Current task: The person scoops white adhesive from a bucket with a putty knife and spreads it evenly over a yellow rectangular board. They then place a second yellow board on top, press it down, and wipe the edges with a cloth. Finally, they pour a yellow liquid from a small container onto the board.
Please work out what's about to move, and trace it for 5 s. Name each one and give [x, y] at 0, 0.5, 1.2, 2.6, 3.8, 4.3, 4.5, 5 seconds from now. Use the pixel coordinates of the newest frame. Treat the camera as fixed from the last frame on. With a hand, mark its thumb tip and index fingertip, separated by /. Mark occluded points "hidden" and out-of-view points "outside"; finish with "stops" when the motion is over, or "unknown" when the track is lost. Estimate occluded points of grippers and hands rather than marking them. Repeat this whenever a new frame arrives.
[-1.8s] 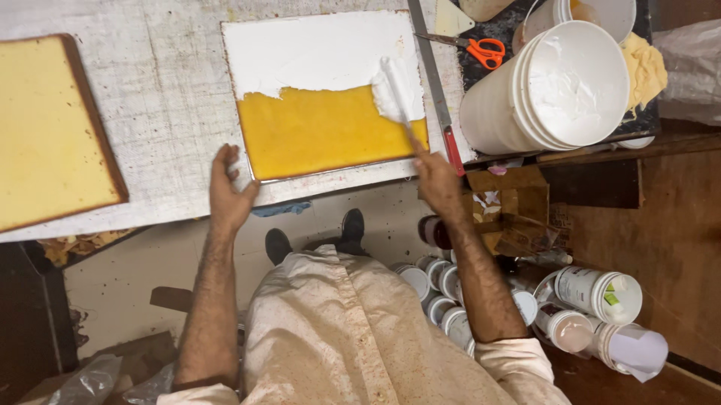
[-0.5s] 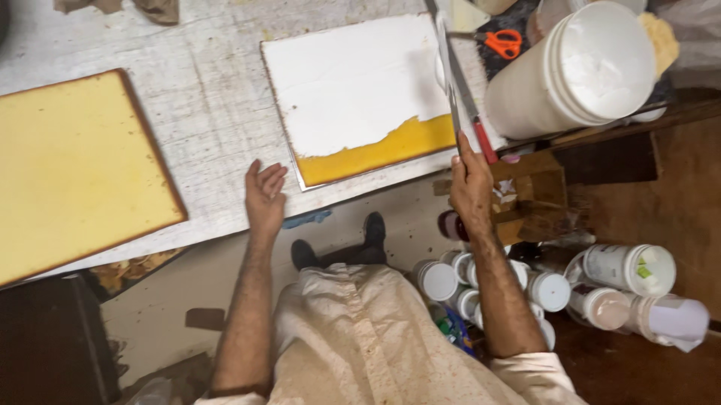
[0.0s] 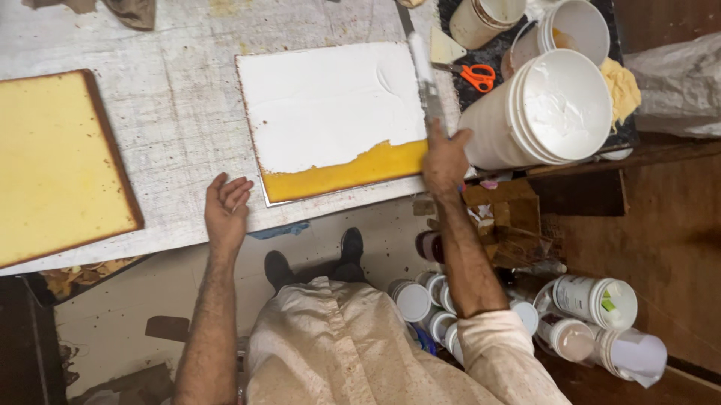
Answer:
long metal spatula with blue handle: [433, 107] [294, 124] [447, 142] [410, 145] [562, 176] [619, 228] [562, 177] [510, 222]
left hand: [240, 209]/[225, 176] [248, 207]/[235, 171] [240, 205]/[228, 176] [239, 202]/[228, 174] [460, 147]/[448, 139] [572, 101]/[547, 88] [570, 148]/[556, 115] [576, 125]/[545, 105]
right hand: [434, 145]/[433, 121] [310, 165]/[309, 143] [440, 177]/[444, 157] [413, 179]/[413, 154] [558, 199]/[547, 203] [611, 254]/[617, 230] [580, 217]/[572, 192] [518, 227]/[512, 208]

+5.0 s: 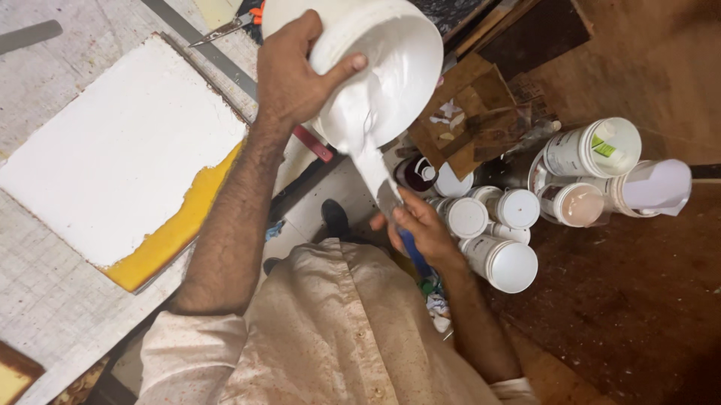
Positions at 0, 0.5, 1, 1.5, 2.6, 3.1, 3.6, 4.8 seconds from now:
long metal spatula with blue handle: [388, 199] [385, 180] [401, 146] [406, 208] [266, 177] [247, 187] [210, 218] [273, 208]
large white bucket of white paste: [360, 62] [358, 68] [362, 81] [366, 45] [378, 11] stops
left hand: [370, 61]/[325, 51] [372, 65]/[333, 52] [394, 122]/[355, 81] [311, 3]/[296, 18] [150, 292]/[101, 276] [154, 294]/[111, 269] [143, 296]/[114, 271] [123, 297]/[105, 278]
right hand: [395, 204]/[387, 178] [394, 225]/[395, 195] [434, 182]/[406, 157] [421, 229]/[403, 214] [288, 204]/[276, 185] [263, 216]/[255, 197] [234, 249]/[218, 226] [295, 238]/[288, 217]

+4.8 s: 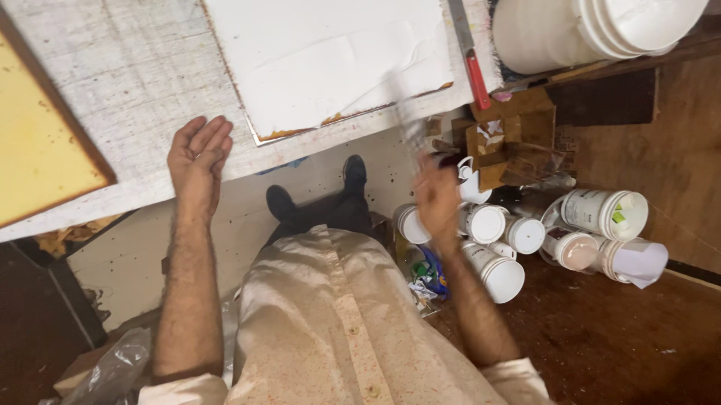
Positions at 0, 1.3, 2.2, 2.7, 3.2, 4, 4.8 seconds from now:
long metal spatula with blue handle: [413, 137] [348, 131] [302, 108] [450, 31] outside [247, 60] [269, 124]
left hand: [217, 149]/[205, 120] [217, 148]/[207, 124] [216, 149]/[205, 128] [200, 144]/[189, 126] [188, 154]/[170, 135] [212, 144]/[196, 120] [209, 150]/[194, 126]
right hand: [419, 176]/[422, 153] [379, 193]/[368, 155] [326, 155]/[332, 144] [442, 105]/[447, 71] [460, 52]/[455, 19] [284, 103]/[280, 74] [304, 157]/[293, 131]

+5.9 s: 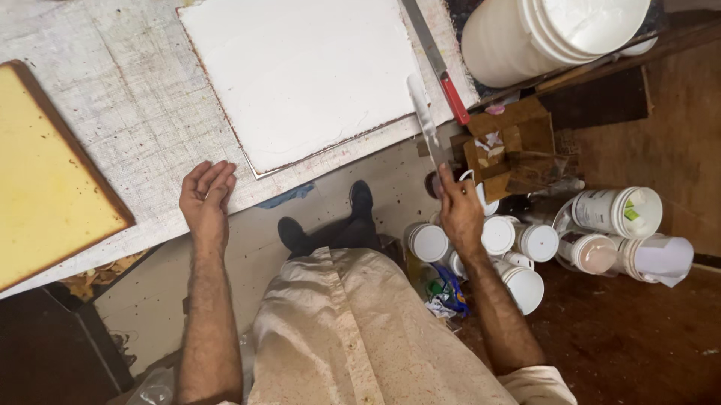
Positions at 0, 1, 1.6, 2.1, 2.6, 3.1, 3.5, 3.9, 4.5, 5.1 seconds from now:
long metal spatula with blue handle: [433, 144] [314, 220] [617, 17] [616, 145] [620, 49] [628, 179] [565, 129] [547, 185] [464, 137] [364, 133]
large white bucket of white paste: [552, 34] [552, 34] [552, 34] outside outside [560, 8] [545, 44] [555, 31] [555, 1] [555, 1]
left hand: [221, 186]/[210, 164] [215, 189]/[202, 166] [332, 119]/[322, 99] outside outside outside [601, 64]/[576, 24] [604, 0]/outside [327, 51]/[320, 42] [234, 199]/[208, 163]
right hand: [438, 192]/[435, 166] [352, 243]/[334, 224] [585, 79]/[617, 37] [621, 195]/[632, 156] [628, 65]/[607, 84] [634, 195]/[620, 195] [589, 172]/[578, 141] [561, 200]/[540, 186] [477, 174]/[479, 147] [375, 175]/[373, 148]

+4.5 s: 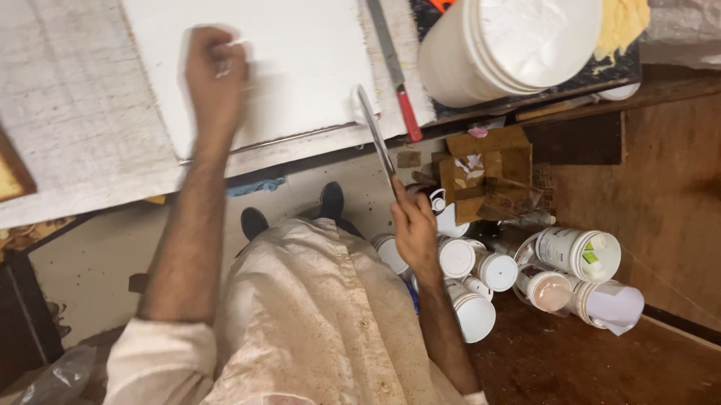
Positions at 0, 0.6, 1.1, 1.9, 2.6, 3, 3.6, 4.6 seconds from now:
long metal spatula with blue handle: [386, 162] [290, 143] [262, 137] [356, 101] [231, 196] [381, 134] [371, 112] outside
left hand: [246, 54]/[237, 43] [147, 191]/[120, 150] [143, 193]/[122, 147] [149, 190]/[124, 155] [146, 187]/[122, 150] [140, 187]/[115, 154] [129, 186]/[112, 158] [123, 195]/[109, 168]
right hand: [396, 202]/[400, 175] [298, 187]/[297, 159] [292, 197]/[282, 159] [361, 144]/[366, 118] [270, 227]/[245, 204] [385, 173]/[388, 147] [370, 140]/[371, 110] outside

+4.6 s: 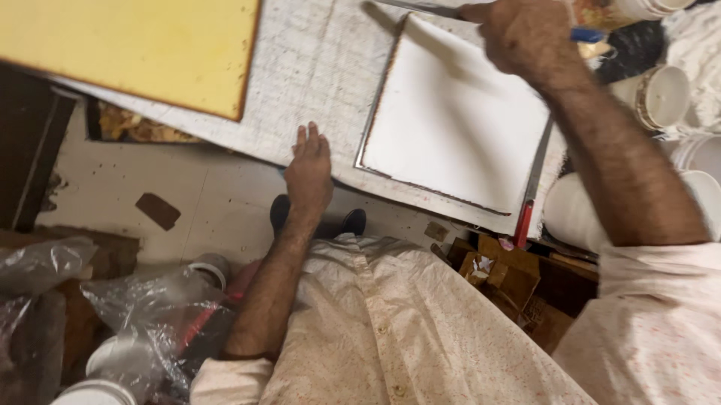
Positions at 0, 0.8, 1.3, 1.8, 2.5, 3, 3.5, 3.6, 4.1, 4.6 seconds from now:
long metal spatula with blue handle: [451, 12] [487, 153] [614, 265] outside outside [690, 271] [708, 270] [707, 265] [710, 286] outside
left hand: [315, 162]/[321, 137] [307, 153]/[322, 129] [323, 169]/[323, 136] [327, 163]/[329, 136] [326, 167]/[324, 141] [325, 167]/[322, 140] [330, 166]/[328, 139] [330, 169]/[328, 140] [326, 170]/[328, 138] [310, 162]/[312, 143]
right hand: [491, 31]/[471, 14] [530, 163]/[492, 150] [678, 289]/[638, 263] outside outside [712, 290]/[695, 270] outside/[714, 269] outside/[714, 267] outside/[717, 286] outside

